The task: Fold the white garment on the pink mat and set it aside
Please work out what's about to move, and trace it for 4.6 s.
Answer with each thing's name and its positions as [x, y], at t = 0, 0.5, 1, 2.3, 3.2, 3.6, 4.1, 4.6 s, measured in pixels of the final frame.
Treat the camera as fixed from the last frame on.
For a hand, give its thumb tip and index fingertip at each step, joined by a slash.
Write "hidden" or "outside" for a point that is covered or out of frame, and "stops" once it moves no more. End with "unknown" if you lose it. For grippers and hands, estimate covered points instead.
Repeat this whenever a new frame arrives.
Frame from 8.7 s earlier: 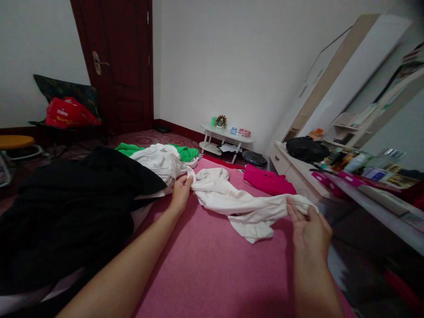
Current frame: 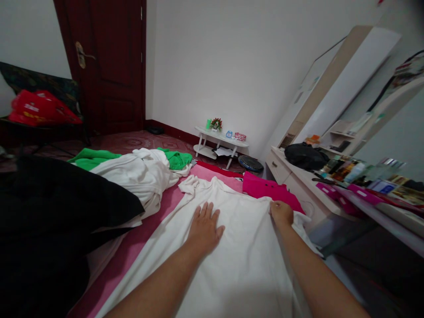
white T-shirt with pastel lettering: hidden hidden [221, 242] [224, 247] [220, 257] [218, 256] [220, 251] [223, 267]
left hand: [223, 226]/[219, 210] [223, 225]/[219, 209] [223, 224]/[219, 209] [223, 225]/[219, 210] [218, 220]/[213, 205] [192, 182]/[192, 176] [191, 173]/[191, 172] [233, 174]/[225, 167]

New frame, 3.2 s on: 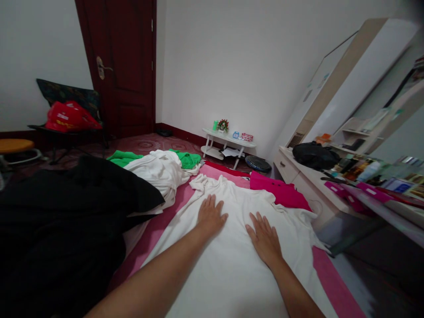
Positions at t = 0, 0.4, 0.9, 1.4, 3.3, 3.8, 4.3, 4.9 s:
white T-shirt with pastel lettering: [229, 247] [226, 247] [228, 243] [231, 253] [244, 271] [251, 263] [249, 249] [250, 245]
left hand: [226, 214]/[222, 201] [202, 181]/[201, 176] [201, 172]/[201, 172] [240, 172]/[232, 166] unknown

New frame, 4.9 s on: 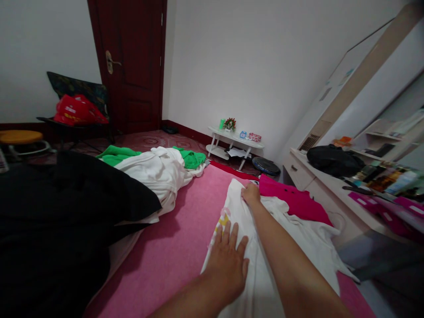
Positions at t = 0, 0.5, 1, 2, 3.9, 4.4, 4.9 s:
white T-shirt with pastel lettering: [258, 261] [258, 267] [265, 281] [265, 285] hidden hidden [272, 298]
right hand: [243, 190]/[242, 189] [241, 197]/[240, 191] [278, 221]/[285, 230] [269, 232]/[275, 224] unknown

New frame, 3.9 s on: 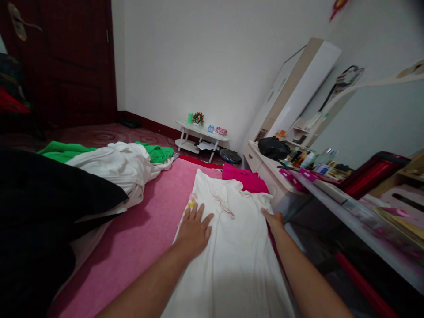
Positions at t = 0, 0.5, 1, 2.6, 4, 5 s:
white T-shirt with pastel lettering: hidden hidden [229, 248] [210, 257] [209, 243] [206, 250]
left hand: [211, 227]/[213, 214] [210, 227]/[212, 215] [210, 227]/[212, 214] [205, 173]/[207, 177] [205, 210]/[207, 199] [205, 184]/[204, 172]

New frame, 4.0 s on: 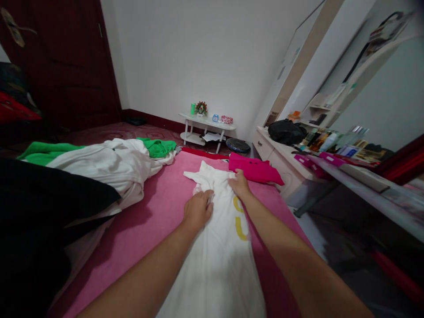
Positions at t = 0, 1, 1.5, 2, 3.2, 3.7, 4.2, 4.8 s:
white T-shirt with pastel lettering: [217, 237] [214, 244] [213, 244] [213, 241] [216, 229] [217, 229] [214, 232] [209, 226]
left hand: [211, 203]/[212, 192] [210, 175]/[207, 162] [210, 204]/[221, 204] [194, 186]/[190, 175] [238, 175]/[237, 173] [244, 181]/[244, 175] [247, 244]/[249, 222] [188, 184]/[188, 178]

